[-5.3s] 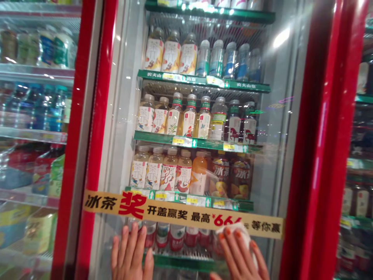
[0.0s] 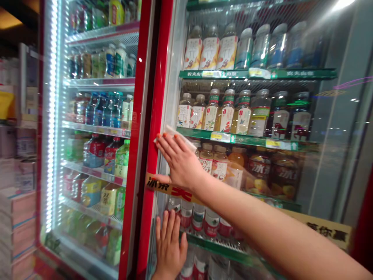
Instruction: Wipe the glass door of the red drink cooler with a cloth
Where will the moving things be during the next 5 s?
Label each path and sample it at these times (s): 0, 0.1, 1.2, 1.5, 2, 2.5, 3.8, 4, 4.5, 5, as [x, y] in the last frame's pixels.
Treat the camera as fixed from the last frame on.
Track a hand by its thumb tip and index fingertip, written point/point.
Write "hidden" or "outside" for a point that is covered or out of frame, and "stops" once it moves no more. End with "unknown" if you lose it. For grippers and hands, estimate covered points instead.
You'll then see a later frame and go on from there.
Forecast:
white cloth: [180, 140] [171, 171] [276, 217] [334, 174] [329, 200] hidden [265, 238] outside outside [275, 260]
right hand: [152, 187]/[156, 148] [156, 215]/[154, 172] [242, 245]/[246, 211] [291, 196]/[316, 171] [287, 218]/[315, 197] unknown

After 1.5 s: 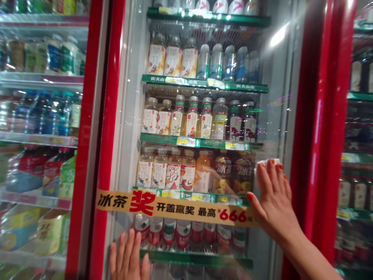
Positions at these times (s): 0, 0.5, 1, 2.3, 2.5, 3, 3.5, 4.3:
white cloth: [268, 169] [267, 191] hidden [225, 237] [243, 274] outside [233, 257] [194, 223]
right hand: [242, 192]/[256, 168] [241, 213]/[258, 190] unknown

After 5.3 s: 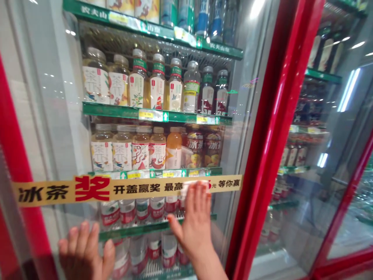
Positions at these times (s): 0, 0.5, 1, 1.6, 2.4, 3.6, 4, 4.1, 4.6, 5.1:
white cloth: [194, 190] [188, 211] [159, 214] [140, 177] [103, 208] [212, 191] [177, 207] [213, 199] [230, 179] [230, 173]
left hand: [112, 238]/[96, 228] [109, 239]/[95, 228] [108, 240]/[95, 228] [110, 245]/[81, 241] [108, 257]/[83, 248] [116, 213]/[101, 200] stops
right hand: [175, 211]/[196, 187] [167, 229]/[188, 205] [141, 244]/[150, 210] [114, 220]/[125, 182] [73, 262]/[80, 215] [187, 207]/[209, 186] [155, 228]/[175, 197] [187, 213]/[209, 192] [196, 190]/[220, 172] [198, 188]/[223, 170]

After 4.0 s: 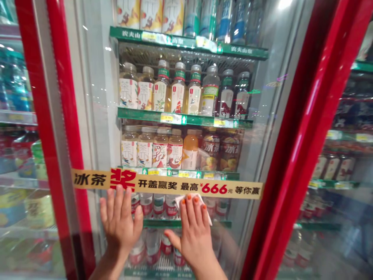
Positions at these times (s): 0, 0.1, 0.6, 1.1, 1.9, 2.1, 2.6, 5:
white cloth: [192, 207] [229, 204] [249, 186] [249, 180] [193, 199] [247, 189] [248, 190] [140, 233]
left hand: [140, 205]/[129, 192] [140, 205]/[129, 192] [139, 205]/[129, 192] [139, 206]/[129, 192] [138, 205]/[129, 192] [138, 205]/[129, 192] [138, 206]/[129, 192] [153, 226]/[132, 209]
right hand: [171, 224]/[191, 197] [202, 215]/[225, 197] [212, 193]/[238, 177] [213, 191]/[241, 176] [174, 219]/[190, 192] [213, 201]/[239, 185] [213, 202]/[239, 187] unknown

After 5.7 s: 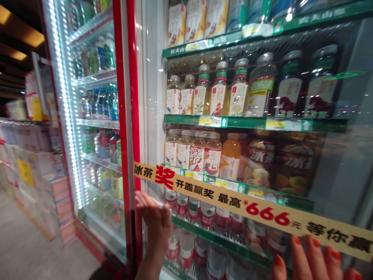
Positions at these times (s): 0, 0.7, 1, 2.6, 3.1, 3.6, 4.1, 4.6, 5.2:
white cloth: [202, 243] [232, 257] [167, 211] [176, 210] [182, 194] [188, 192] [213, 194] [228, 198] [222, 214]
left hand: [168, 210]/[146, 198] [249, 272]/[225, 229] [181, 215]/[163, 204] [197, 219]/[174, 197] [196, 204]/[172, 182] [194, 194]/[177, 175] [215, 192]/[201, 169] [236, 203]/[226, 175] [225, 216]/[212, 186]

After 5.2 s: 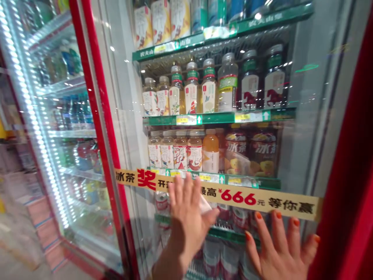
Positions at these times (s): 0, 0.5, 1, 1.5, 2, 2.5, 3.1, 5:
white cloth: [201, 205] [189, 202] [194, 227] [194, 216] hidden hidden [198, 187] [147, 170]
left hand: [206, 205]/[190, 180] [194, 201]/[176, 177] [200, 223]/[182, 199] [197, 214]/[174, 195] unknown

